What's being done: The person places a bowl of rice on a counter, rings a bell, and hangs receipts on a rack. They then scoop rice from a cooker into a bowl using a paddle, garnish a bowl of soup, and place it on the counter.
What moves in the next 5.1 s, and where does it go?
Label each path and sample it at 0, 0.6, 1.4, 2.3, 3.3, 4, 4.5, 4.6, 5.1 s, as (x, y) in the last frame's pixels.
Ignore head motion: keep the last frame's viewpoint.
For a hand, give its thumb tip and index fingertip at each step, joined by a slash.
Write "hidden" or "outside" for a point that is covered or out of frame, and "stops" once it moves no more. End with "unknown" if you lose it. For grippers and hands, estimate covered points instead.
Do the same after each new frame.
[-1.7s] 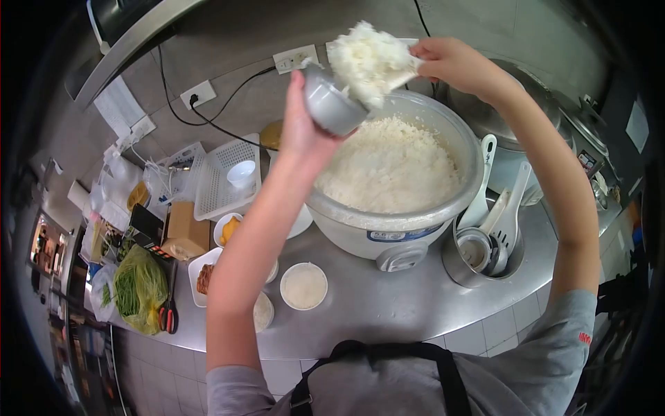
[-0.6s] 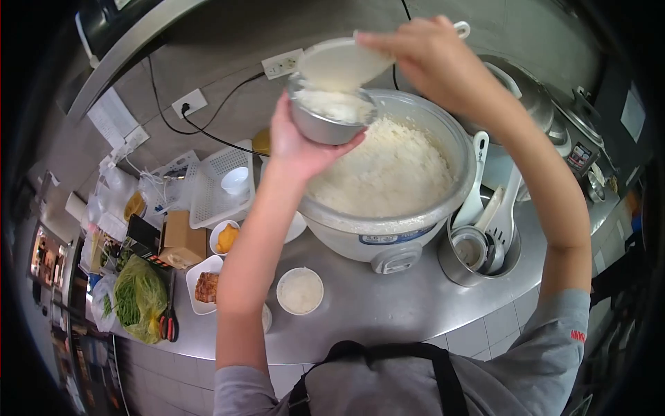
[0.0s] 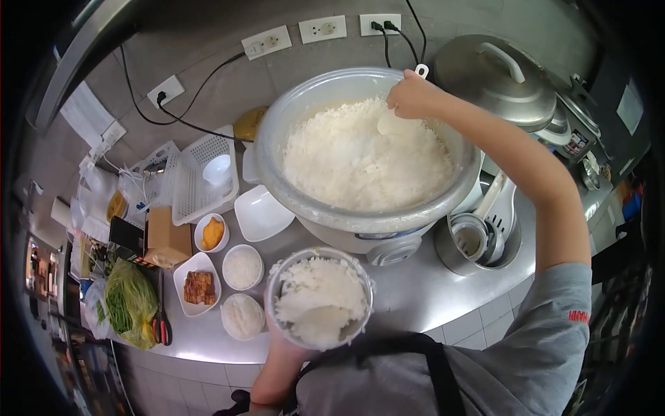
small metal rice bowl: (319, 298) (329, 275) (324, 278) (315, 80) (304, 89) (318, 97) (306, 110) (302, 105) (292, 99)
white plastic rice paddle: (400, 120) (410, 145) (406, 171) (336, 39) (354, 32) (345, 23) (311, 53) (317, 58) (341, 61)
left hand: (281, 273)/(321, 256) (286, 265)/(321, 243) (282, 266)/(311, 242) (270, 67)/(314, 58) (258, 72)/(309, 69) (270, 66)/(326, 67) (261, 73)/(313, 72) (254, 73)/(308, 68) (241, 85)/(294, 75)
right hand: (400, 108)/(398, 108) (416, 135)/(410, 135) (402, 159)/(393, 157) (373, 50)/(355, 24) (414, 36)/(394, 23) (402, 35)/(385, 23) (383, 62)/(336, 41) (385, 74)/(342, 56) (375, 87)/(359, 69)

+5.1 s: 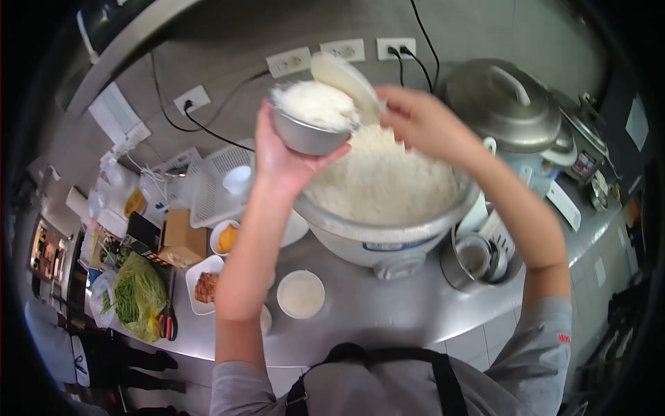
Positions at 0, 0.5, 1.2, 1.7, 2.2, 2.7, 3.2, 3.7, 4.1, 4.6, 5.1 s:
small metal rice bowl: (313, 120) (284, 130) (268, 134) (298, 129) (309, 132) (275, 249) (300, 303) (366, 314) (370, 304) stops
white plastic rice paddle: (355, 88) (380, 162) (385, 192) (360, 72) (333, 101) (361, 257) (325, 304) (478, 259) (519, 254) (511, 242) (511, 242)
steel rice cooker lid: (503, 103) (503, 103) (503, 103) (503, 103) (503, 103) (503, 103) (503, 103) (503, 103) (503, 103) (503, 103) (451, 94)
left hand: (269, 103)/(315, 98) (238, 114)/(290, 99) (226, 123)/(276, 105) (257, 109)/(302, 105) (262, 116)/(303, 104) (221, 237)/(254, 207) (269, 288)/(291, 273) (340, 299)/(362, 296) (307, 313)/(323, 296) (310, 318)/(314, 301) (307, 311)/(310, 298)
right hand: (385, 112)/(371, 96) (404, 153)/(382, 153) (403, 179)/(382, 173) (390, 84)/(379, 57) (394, 115)/(356, 86) (382, 294)/(371, 252) (339, 326)/(328, 304) (502, 272)/(495, 248) (534, 245)/(536, 247) (503, 76)/(504, 60) (474, 39)/(463, 24)

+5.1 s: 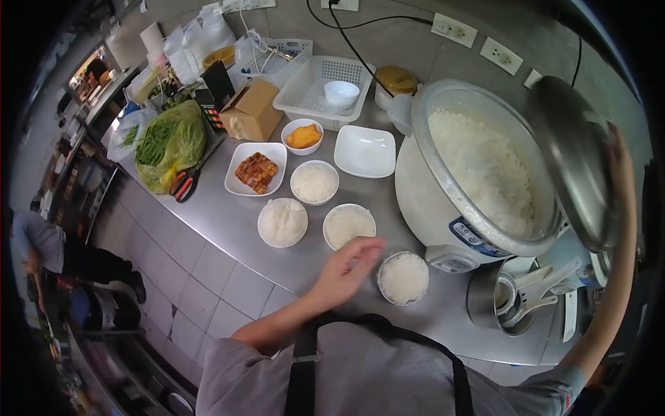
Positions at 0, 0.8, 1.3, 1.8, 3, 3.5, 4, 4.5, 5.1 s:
steel rice cooker lid: (575, 161) (502, 151) (251, 203) hidden hidden hidden hidden hidden hidden
pink cleaning cloth: hidden hidden hidden (41, 174) (41, 174) (71, 156) (75, 144) stops
left hand: (371, 250)/(379, 240) (302, 306)/(309, 291) (130, 302)/(134, 292) (98, 254)/(100, 251) (64, 181)/(64, 181) (60, 185)/(61, 186) (69, 150)/(69, 147) (65, 127)/(65, 130) (68, 131)/(69, 131)
right hand: (610, 138)/(610, 122) (528, 112)/(527, 96) (197, 256)/(199, 258) (128, 206)/(129, 203) (108, 167)/(112, 169) (68, 159)/(69, 157) (73, 143)/(74, 141) (75, 112)/(76, 111) (81, 110)/(80, 111)

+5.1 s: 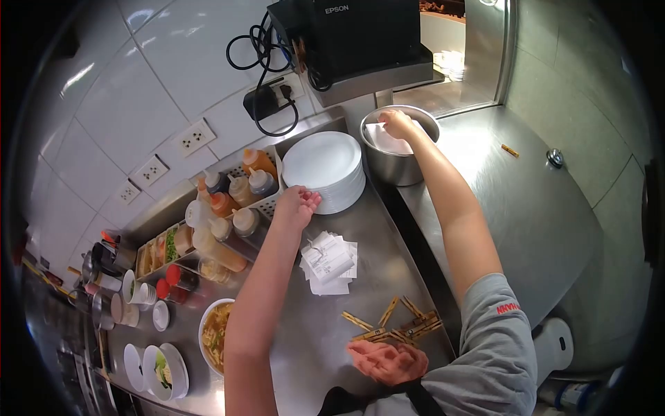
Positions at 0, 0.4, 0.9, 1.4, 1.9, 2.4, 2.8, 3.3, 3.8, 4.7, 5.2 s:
pink cleaning cloth: (387, 361) (387, 361) (387, 361) (387, 361) (387, 361) (387, 361) (387, 361) (366, 368) (373, 375) stops
white round plate: (322, 159) (322, 159) (322, 159) (324, 154) (346, 223) (309, 388) (291, 394) stops
white paper napkin: (389, 138) (386, 137) (386, 136) (419, 119) (394, 402) outside (304, 395) (301, 391) (298, 395) (298, 395) hidden
white bowl of noodle soup: (220, 335) (220, 335) (220, 335) (220, 335) (220, 335) (220, 335) (220, 335) (220, 335) (220, 335) (228, 345) (263, 394)
left hand: (304, 185)/(304, 186) (303, 187)/(303, 187) (305, 187)/(303, 186) (306, 157)/(302, 155) (303, 243)/(304, 230) (277, 396)/(282, 386) (268, 405)/(258, 393) (303, 401)/(298, 390) (221, 383)/(195, 371) (223, 378)/(193, 334) outside/(218, 376)
right hand: (386, 124)/(377, 119) (386, 120)/(381, 118) (383, 116)/(382, 116) (394, 152)/(392, 147) (399, 375)/(398, 371) (295, 398)/(296, 393) (290, 370)/(291, 365) (363, 371)/(366, 369) (322, 375)/(309, 344) (262, 374)/(251, 320) outside/(293, 373)

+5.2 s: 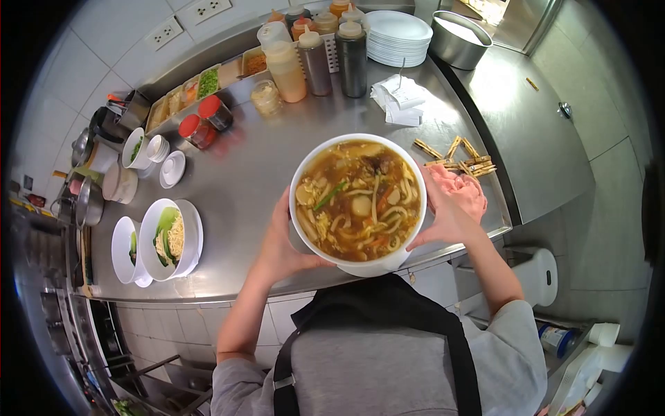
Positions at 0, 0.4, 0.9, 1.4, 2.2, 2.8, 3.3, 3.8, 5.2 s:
pink cleaning cloth: (459, 191) (459, 191) (452, 189) (498, 234) (445, 185) (361, 156) (428, 194) (428, 212) (450, 191)
white round plate: (369, 268) hidden hidden hidden hidden (368, 227) (370, 224) (371, 204) (366, 189)
white bowl of noodle soup: (357, 201) (372, 219) (370, 218) (370, 218) (370, 218) (370, 217) (372, 214) (374, 176) (364, 157)
left hand: (334, 259)/(294, 181) (349, 269)/(312, 202) (291, 241)/(289, 233) (468, 242)/(478, 252) (344, 279)/(344, 277) (325, 243)/(324, 239) (331, 242)/(329, 239) (378, 228)/(385, 226) (218, 276)/(211, 269)
right hand: (408, 246)/(411, 156) (414, 263)/(417, 185) (458, 213)/(463, 187) (531, 259)/(532, 248) (427, 152)/(418, 143) (343, 162)/(344, 158) (432, 196)/(439, 203) (429, 196)/(431, 196) (204, 91)/(205, 92)

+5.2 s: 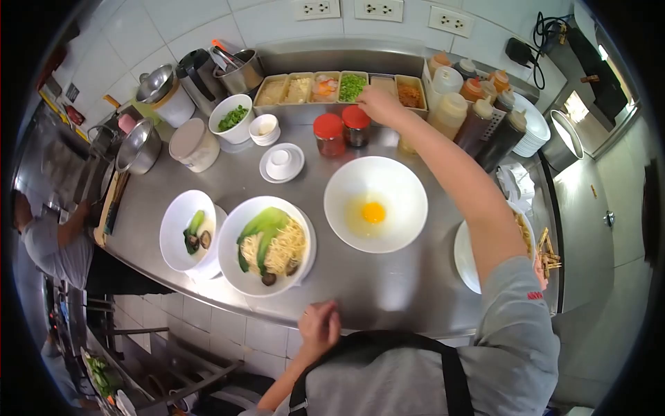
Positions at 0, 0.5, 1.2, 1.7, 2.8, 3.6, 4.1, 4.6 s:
pink cleaning cloth: (541, 270) (541, 270) (541, 270) (541, 270) (543, 273) (536, 286) stops
white round plate: (473, 255) (473, 255) (473, 255) (473, 255) (477, 251) (502, 261) (557, 252) (573, 250)
white bowl of noodle soup: (523, 234) (523, 234) (523, 234) (523, 234) (524, 251) (559, 269) (603, 259) (606, 254)
pinch of chopped green onions: hidden (352, 85) (470, 105) (524, 252) (528, 249) (566, 270) (610, 262) (611, 253)
left hand: (333, 309)/(333, 302) (323, 322)/(326, 317) (338, 308)/(341, 304) (467, 303)/(469, 291) (475, 234)/(475, 229) (514, 232)/(503, 215) (572, 219)/(563, 203) (595, 217)/(588, 209)
right hand: (363, 100)/(360, 100) (327, 96)/(340, 91) (468, 97)/(461, 91) (536, 233)/(533, 225) (550, 281)/(549, 274) (556, 284)/(556, 264) (605, 275)/(600, 255) (611, 277)/(608, 266)

